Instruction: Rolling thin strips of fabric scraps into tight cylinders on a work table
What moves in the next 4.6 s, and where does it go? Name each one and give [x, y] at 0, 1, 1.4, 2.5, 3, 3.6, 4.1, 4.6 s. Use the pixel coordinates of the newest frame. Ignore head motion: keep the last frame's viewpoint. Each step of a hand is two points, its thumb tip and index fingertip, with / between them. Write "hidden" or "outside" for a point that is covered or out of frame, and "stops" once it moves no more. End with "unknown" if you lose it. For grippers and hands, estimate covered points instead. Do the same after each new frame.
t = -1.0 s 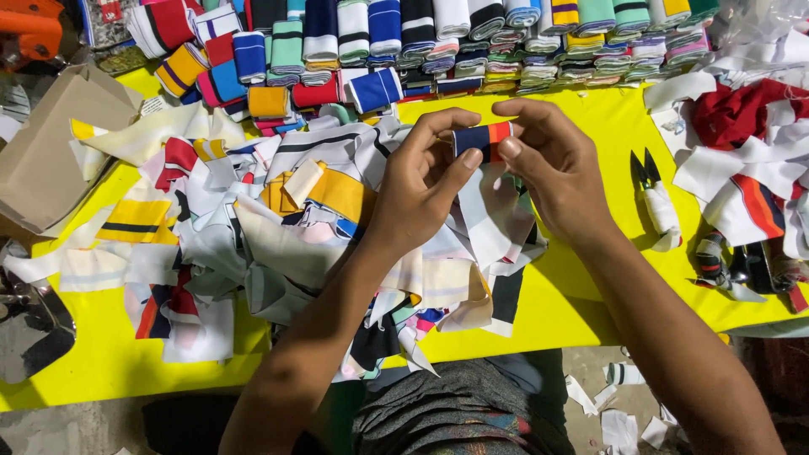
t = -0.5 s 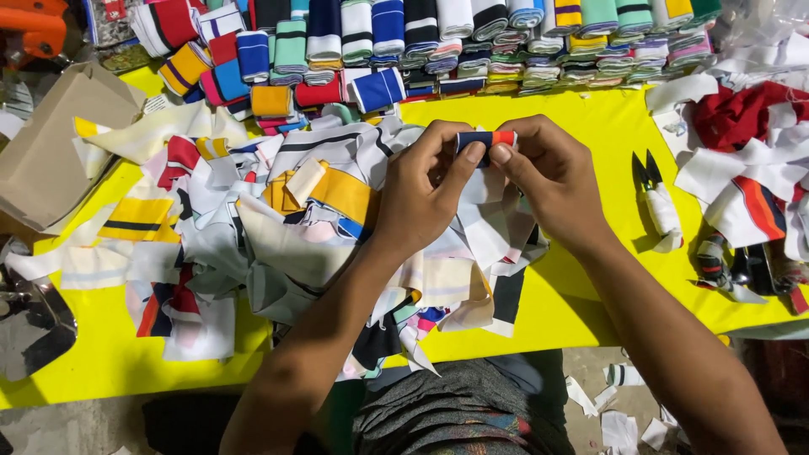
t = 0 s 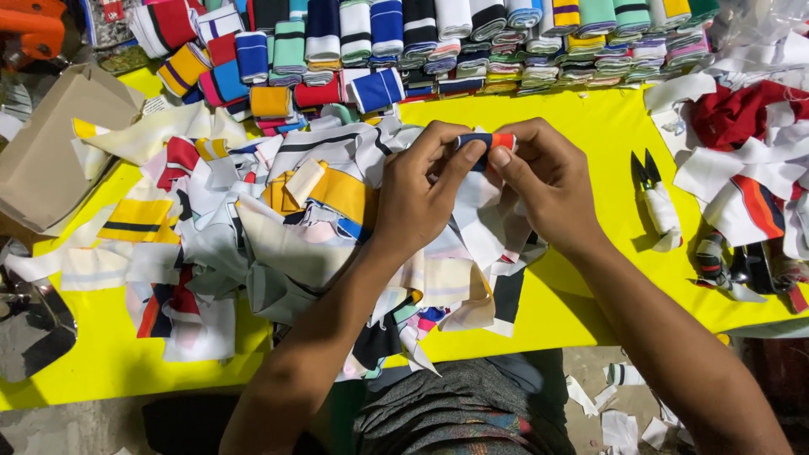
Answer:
left hand: [474, 145]/[477, 141] [476, 144]/[478, 143] [472, 145]/[475, 136] [469, 160]/[473, 143] [468, 154]/[467, 144] [465, 148]/[467, 143] [428, 143]/[413, 139] [416, 137]/[401, 128]

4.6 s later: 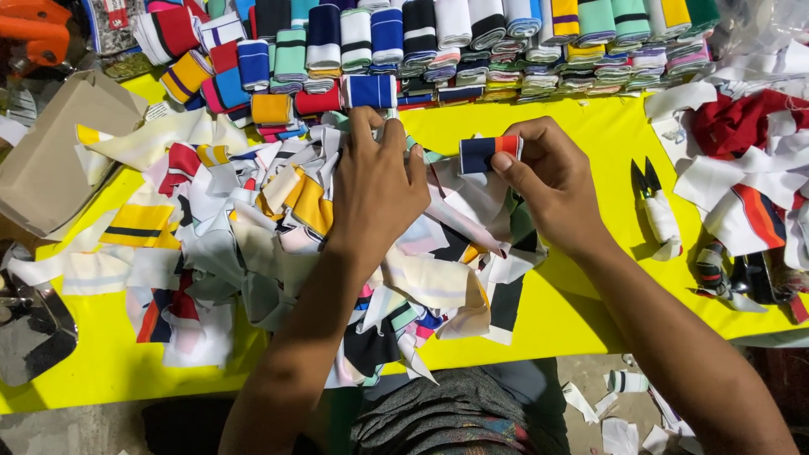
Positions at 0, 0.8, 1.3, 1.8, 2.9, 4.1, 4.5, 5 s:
navy and orange striped fabric roll: [489, 154] [483, 158] [480, 154] [481, 157] [473, 157] [479, 155] [475, 151] [482, 154]
left hand: [417, 147]/[402, 138] [431, 147]/[427, 142] [458, 161]/[466, 142] [466, 170]/[468, 133] [466, 163]/[465, 137] [471, 171]/[472, 151] stops
right hand: [500, 158]/[500, 141] [494, 166]/[489, 150] [489, 173]/[487, 144] [503, 163]/[492, 128] [500, 169]/[487, 136] [494, 163]/[488, 147] [491, 166]/[485, 141] [493, 171]/[485, 143]

